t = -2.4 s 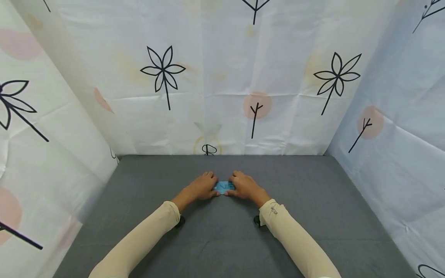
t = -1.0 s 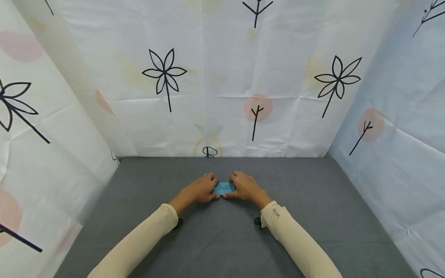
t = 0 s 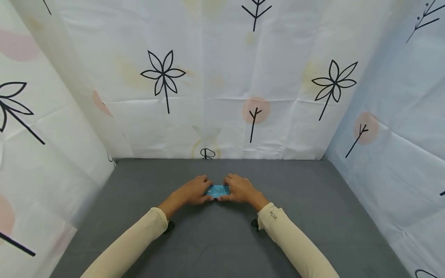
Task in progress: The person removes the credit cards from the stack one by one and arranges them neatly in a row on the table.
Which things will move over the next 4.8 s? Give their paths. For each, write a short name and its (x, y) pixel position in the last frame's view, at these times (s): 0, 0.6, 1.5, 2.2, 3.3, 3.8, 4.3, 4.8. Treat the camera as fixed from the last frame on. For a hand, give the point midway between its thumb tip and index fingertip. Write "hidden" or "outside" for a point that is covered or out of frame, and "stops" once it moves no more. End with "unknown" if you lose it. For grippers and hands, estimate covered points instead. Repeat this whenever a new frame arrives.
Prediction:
blue VIP card: (218, 191) (217, 194) (213, 198) (211, 201) (207, 205) (203, 208) (201, 211) (199, 212)
left hand: (212, 193) (212, 196) (208, 201) (204, 204) (200, 208) (196, 210) (192, 214) (190, 214)
right hand: (219, 194) (220, 197) (217, 201) (216, 205) (213, 208) (210, 211) (208, 213) (206, 214)

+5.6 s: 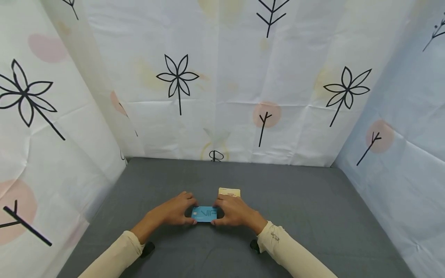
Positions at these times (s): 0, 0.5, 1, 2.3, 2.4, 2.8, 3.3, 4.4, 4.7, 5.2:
blue VIP card: (204, 214) (203, 215) (202, 216) (196, 219) (196, 219) (194, 219) stops
left hand: (196, 217) (194, 217) (194, 219) (188, 221) (187, 220) stops
right hand: (211, 217) (210, 218) (208, 219) (203, 222) stops

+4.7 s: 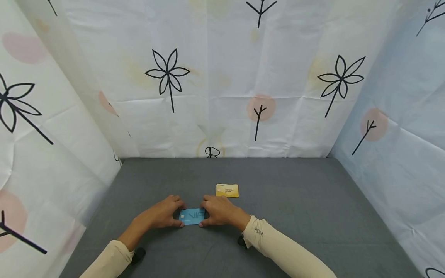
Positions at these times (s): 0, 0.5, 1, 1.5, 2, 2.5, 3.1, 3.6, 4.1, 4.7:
left hand: (183, 219) (183, 219) (183, 219) (185, 218) (192, 212) (204, 202) (216, 196) (218, 194) stops
right hand: (199, 219) (198, 220) (199, 220) (199, 219) (208, 209) (222, 201) (226, 197) (230, 194) stops

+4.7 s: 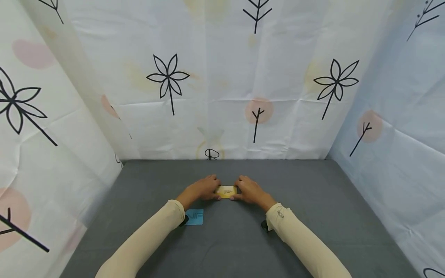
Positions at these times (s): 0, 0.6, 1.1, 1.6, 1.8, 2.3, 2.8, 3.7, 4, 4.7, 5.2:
yellow credit card: (227, 192) (227, 192) (227, 191) (226, 192) (227, 192) (226, 192) (226, 193) (225, 196) (224, 196) (222, 198) (221, 199)
left hand: (219, 194) (219, 194) (219, 193) (220, 194) (220, 193) (219, 194) (219, 195) (218, 200) (217, 200) (214, 202) (214, 203)
right hand: (231, 194) (231, 194) (230, 195) (229, 194) (229, 194) (228, 195) (228, 195) (227, 198) (227, 199) stops

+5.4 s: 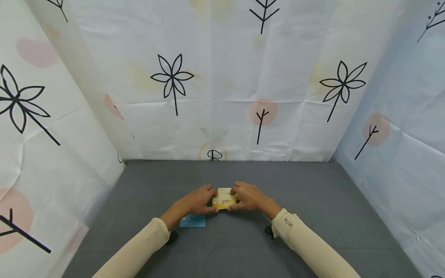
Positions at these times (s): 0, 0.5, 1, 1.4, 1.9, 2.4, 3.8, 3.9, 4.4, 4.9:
yellow credit card: (225, 202) (224, 203) (223, 203) (223, 205) (224, 206) (224, 208) (223, 213) stops
left hand: (217, 205) (216, 206) (215, 207) (215, 208) (215, 210) (215, 212) (213, 216) stops
right hand: (228, 204) (228, 205) (228, 206) (228, 207) (228, 209) (228, 210) (227, 216) stops

